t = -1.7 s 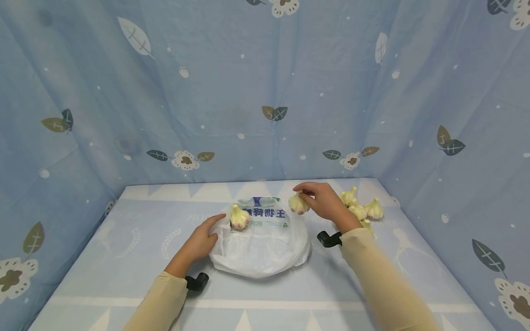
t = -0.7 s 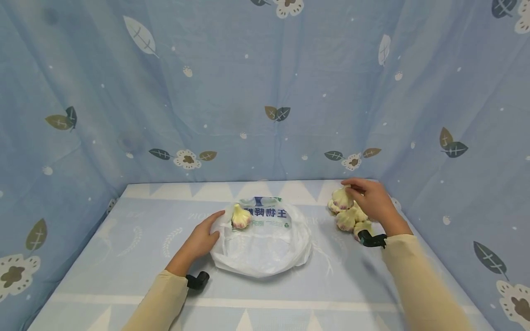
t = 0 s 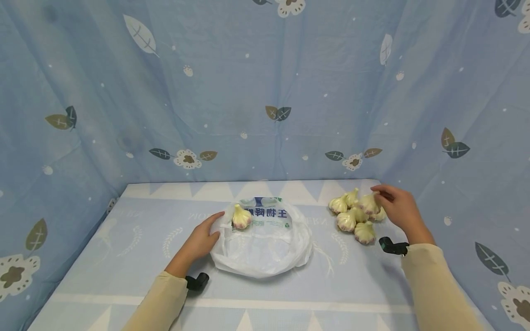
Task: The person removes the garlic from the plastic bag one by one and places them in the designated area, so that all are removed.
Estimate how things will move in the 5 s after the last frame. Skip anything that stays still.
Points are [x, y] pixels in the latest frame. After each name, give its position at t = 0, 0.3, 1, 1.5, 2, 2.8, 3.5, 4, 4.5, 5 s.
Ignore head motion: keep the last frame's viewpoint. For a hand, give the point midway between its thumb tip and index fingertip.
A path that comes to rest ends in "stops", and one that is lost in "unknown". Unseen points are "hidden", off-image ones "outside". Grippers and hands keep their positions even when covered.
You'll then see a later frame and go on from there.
pale garlic bulb: [369, 204] [375, 210] [379, 220] [379, 225] stops
right hand: [372, 192] [378, 196] [383, 209] [381, 214] [378, 212] [351, 201] [314, 195] [285, 197] [264, 198] [243, 205]

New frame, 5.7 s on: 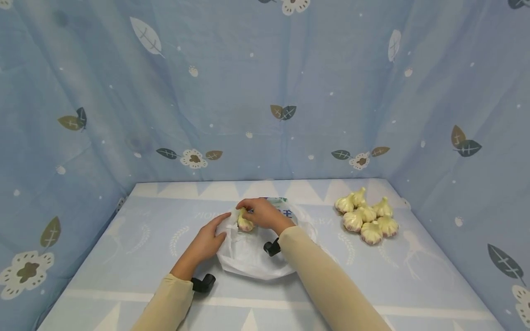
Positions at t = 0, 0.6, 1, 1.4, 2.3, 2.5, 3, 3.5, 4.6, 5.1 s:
purple-tinged garlic bulb: [246, 222] [252, 220] [262, 215] [273, 209] [307, 197] [312, 196] [322, 201] [330, 207] [341, 210] [339, 211]
right hand: [237, 213] [245, 212] [256, 207] [269, 201] [306, 189] [311, 189] [322, 193] [329, 198] [341, 199] [338, 200]

